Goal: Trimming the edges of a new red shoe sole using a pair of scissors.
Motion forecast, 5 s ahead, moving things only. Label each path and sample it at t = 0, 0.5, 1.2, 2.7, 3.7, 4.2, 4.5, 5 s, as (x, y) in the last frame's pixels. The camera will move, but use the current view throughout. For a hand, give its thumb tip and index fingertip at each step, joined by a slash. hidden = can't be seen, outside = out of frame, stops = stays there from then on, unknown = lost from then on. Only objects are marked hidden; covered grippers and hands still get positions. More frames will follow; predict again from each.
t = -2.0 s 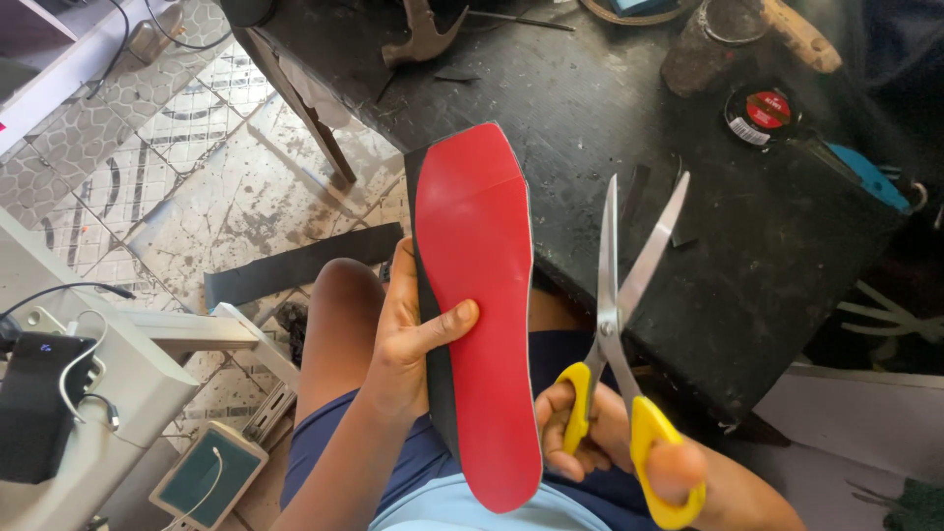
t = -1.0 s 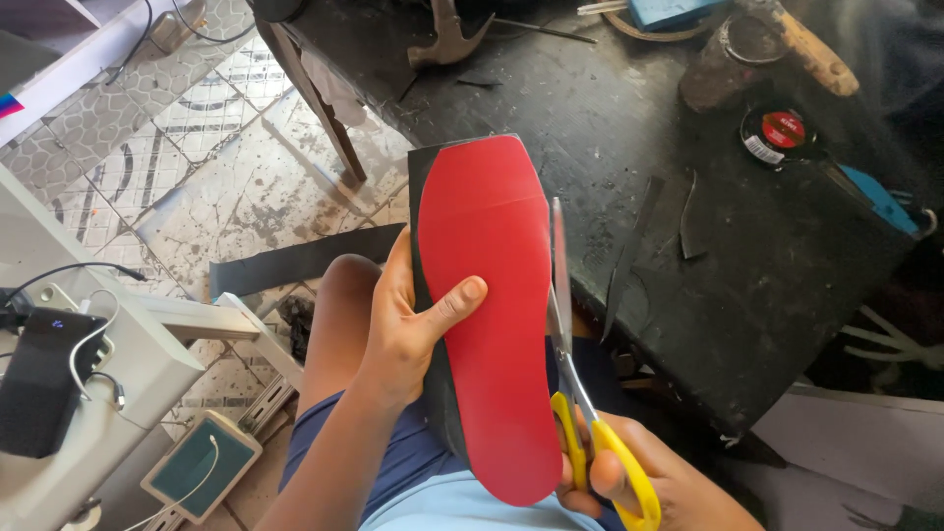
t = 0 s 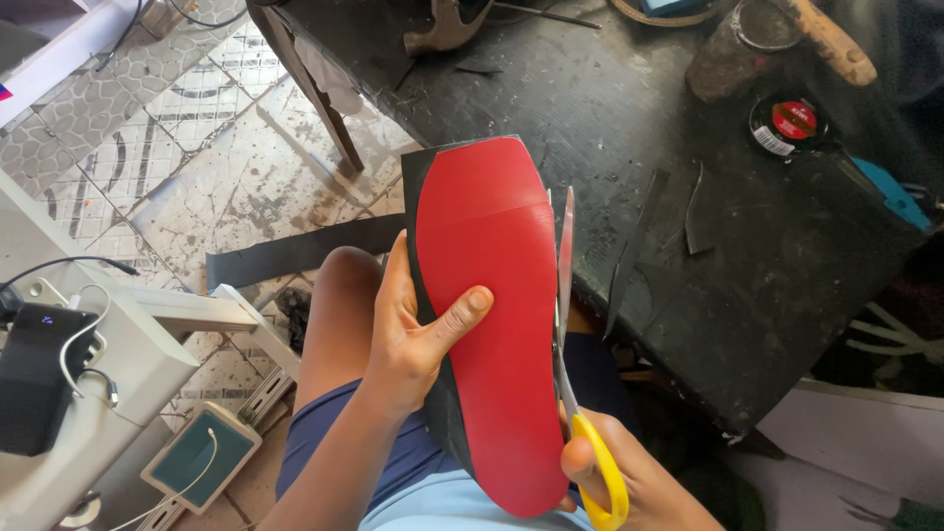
red shoe sole with black backing: (488, 313) (487, 312) (488, 311) (495, 319) (458, 300) (463, 317) stops
yellow-handled scissors: (561, 354) (557, 353) (558, 353) (567, 334) (573, 323) (543, 342) stops
left hand: (483, 294)/(461, 226) (484, 293)/(459, 224) (483, 294)/(460, 225) (486, 307)/(469, 244) (450, 246)/(452, 206) (461, 240)/(449, 192) stops
right hand: (589, 431)/(518, 447) (571, 430)/(514, 420) (559, 426)/(517, 436) (570, 410)/(558, 442) (566, 429)/(565, 430) (567, 423)/(543, 453) (580, 417)/(546, 450) (580, 413)/(550, 453)

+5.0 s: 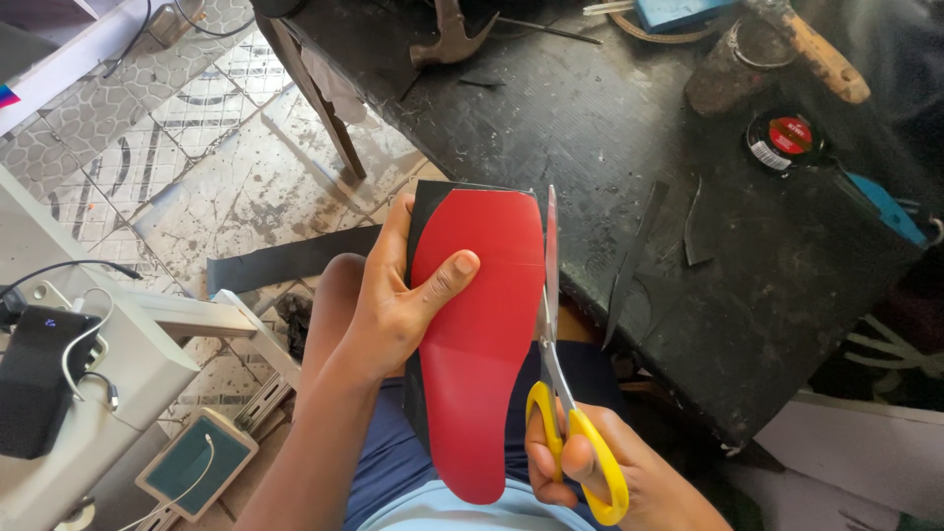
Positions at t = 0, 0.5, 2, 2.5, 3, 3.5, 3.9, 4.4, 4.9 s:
red shoe sole with black backing: (472, 330) (474, 330) (470, 337) (462, 343) (471, 350) (470, 352) (468, 352) (458, 301) (473, 305)
yellow-handled scissors: (549, 345) (549, 346) (572, 325) (569, 341) (564, 336) (562, 335) (564, 329) (623, 304) (609, 290)
left hand: (470, 256)/(458, 208) (475, 263)/(455, 203) (473, 267)/(461, 213) (470, 271)/(463, 210) (478, 280)/(470, 214) (483, 287)/(469, 217) (480, 286)/(471, 219) (447, 211)/(440, 168) (459, 195)/(449, 153)
right hand: (582, 421)/(552, 461) (564, 427)/(554, 458) (562, 422)/(549, 443) (599, 436)/(563, 449) (598, 426)/(563, 453) (569, 420)/(567, 448) (561, 414)/(575, 446) (630, 373)/(557, 383) (575, 356)/(541, 372)

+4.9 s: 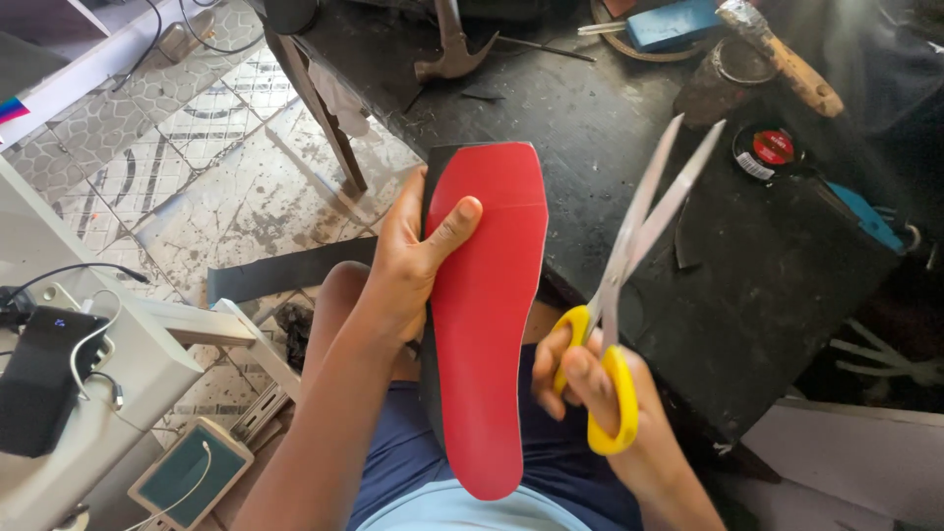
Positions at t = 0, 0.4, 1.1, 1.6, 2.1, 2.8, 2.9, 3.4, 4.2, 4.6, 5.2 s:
red shoe sole with black backing: (481, 305) (502, 293) (489, 280) (494, 308) (468, 157) (422, 206) (420, 210) (394, 259) (410, 295) stops
yellow-handled scissors: (609, 292) (651, 220) (619, 320) (749, 243) (660, 147) (612, 301) (606, 312) (613, 330) (616, 335) stops
left hand: (471, 199)/(460, 162) (480, 216)/(478, 177) (484, 251)/(480, 181) (490, 248)/(492, 191) (379, 260)/(413, 267) (453, 251)/(443, 229) (458, 263)/(446, 241) (458, 310)/(443, 288) (471, 330)/(442, 283) (475, 332)/(444, 281) (464, 327)/(440, 279)
right hand: (577, 354)/(545, 372) (556, 293)/(559, 288) (625, 430)/(574, 398) (635, 283)/(647, 275) (563, 238)/(590, 233) (575, 435)/(614, 377) (582, 438)/(631, 393) (649, 429)/(659, 389) (608, 425)/(683, 384) (628, 414)/(683, 365) (619, 416)/(688, 366)

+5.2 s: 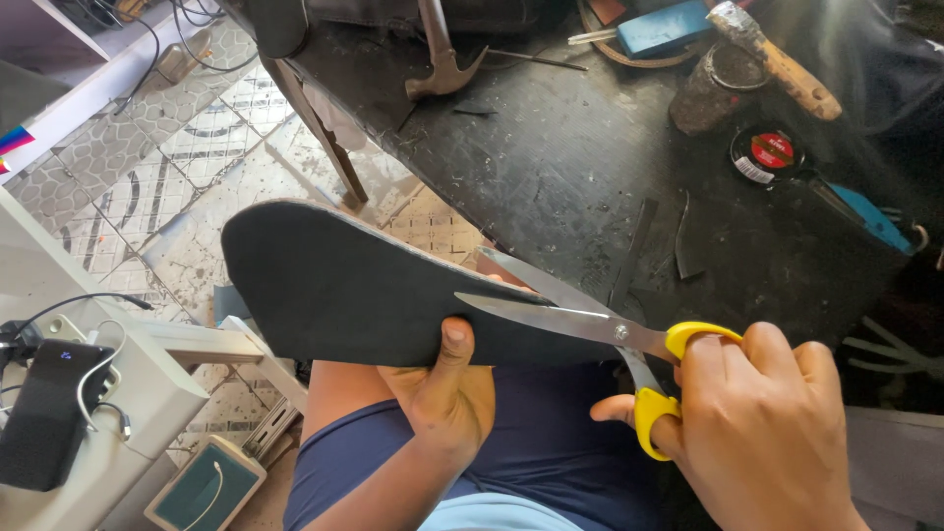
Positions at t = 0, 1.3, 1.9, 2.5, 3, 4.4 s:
red shoe sole with black backing: (395, 295) (409, 293) (414, 290) (436, 353) (492, 322) (501, 287)
yellow-handled scissors: (619, 332) (616, 321) (616, 315) (652, 241) (659, 199) (597, 346)
left hand: (457, 328)/(432, 281) (464, 326)/(429, 275) (467, 320)/(432, 271) (465, 306)/(459, 283) (504, 308)/(497, 285) (494, 283)/(482, 209)
right hand: (620, 413)/(688, 360) (649, 405)/(687, 357) (627, 387)/(700, 376) (693, 335)/(586, 350) (583, 285)/(563, 278) (620, 467)/(553, 408)

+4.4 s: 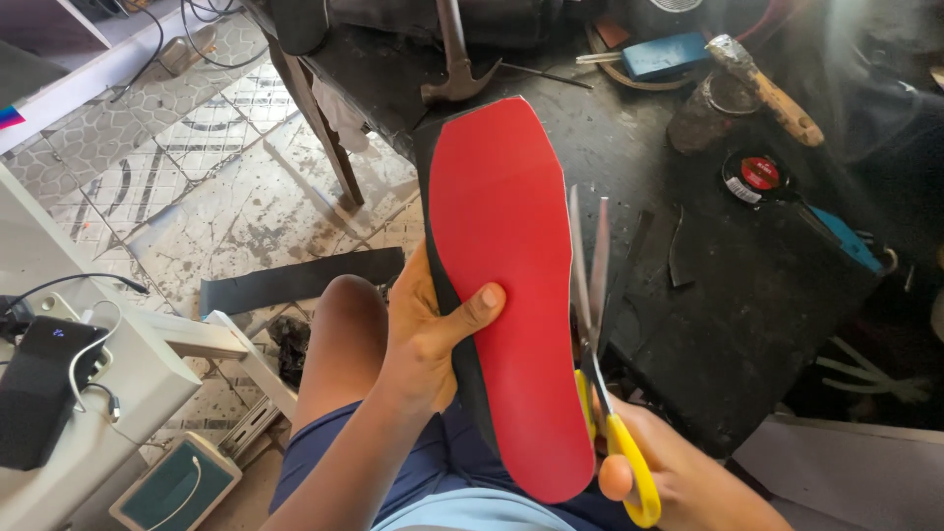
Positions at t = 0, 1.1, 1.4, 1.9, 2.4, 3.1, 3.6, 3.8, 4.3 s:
red shoe sole with black backing: (504, 292) (504, 319) (489, 353) (489, 388) (475, 394) (464, 391) stops
yellow-handled scissors: (590, 354) (680, 310) (684, 314) (659, 286) (651, 284) (639, 287) (633, 278) stops
left hand: (500, 288)/(488, 218) (490, 291)/(498, 240) (478, 309)/(506, 254) (484, 346)/(520, 292) (482, 353)/(518, 315) (475, 352)/(514, 312) (472, 359)/(513, 319) stops
right hand: (612, 468)/(545, 416) (635, 432)/(662, 390) (666, 320)/(742, 271) (657, 256)/(733, 239) (641, 264)/(720, 231) (621, 276)/(714, 237) (608, 267)/(705, 228) (618, 253)/(705, 229) (660, 200)/(693, 221)

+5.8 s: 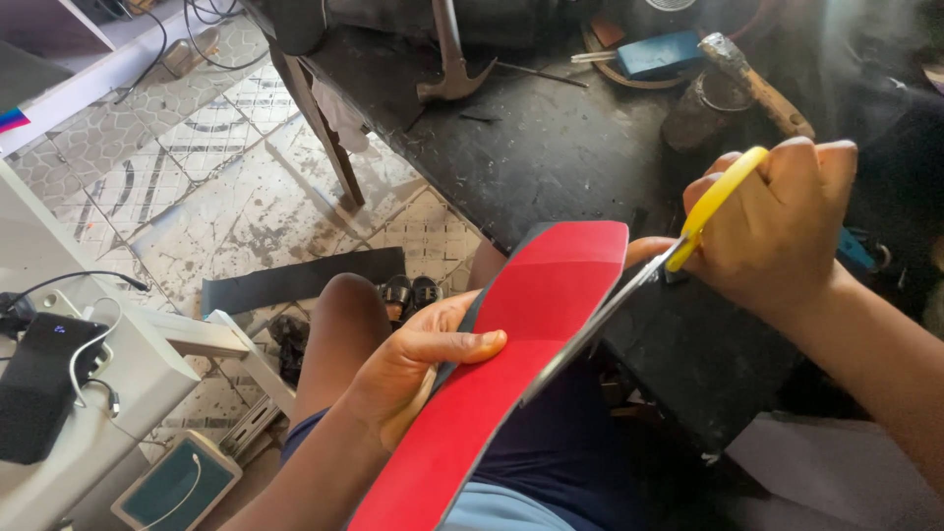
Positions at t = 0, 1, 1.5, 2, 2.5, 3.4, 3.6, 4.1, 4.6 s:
red shoe sole with black backing: (484, 373) (488, 376) (486, 372) (489, 370) (493, 367) (486, 366) (488, 363) (481, 317) (479, 278)
yellow-handled scissors: (653, 265) (647, 258) (643, 247) (647, 250) (639, 248) (628, 244) (632, 243) (674, 247) (600, 368)
left hand: (495, 338)/(535, 302) (500, 343)/(542, 312) (505, 334)/(538, 312) (500, 334)/(537, 310) (506, 328)/(542, 308) (503, 325)/(535, 302) (503, 324)/(535, 299) (471, 282)/(494, 246) (472, 279)/(449, 211)
right hand: (623, 248)/(717, 212) (619, 240)/(704, 205) (613, 234)/(695, 200) (610, 241)/(698, 201) (605, 238)/(698, 201) (606, 222)/(679, 191) (607, 222)/(684, 198) (654, 305)/(705, 225) (646, 433)/(590, 457)

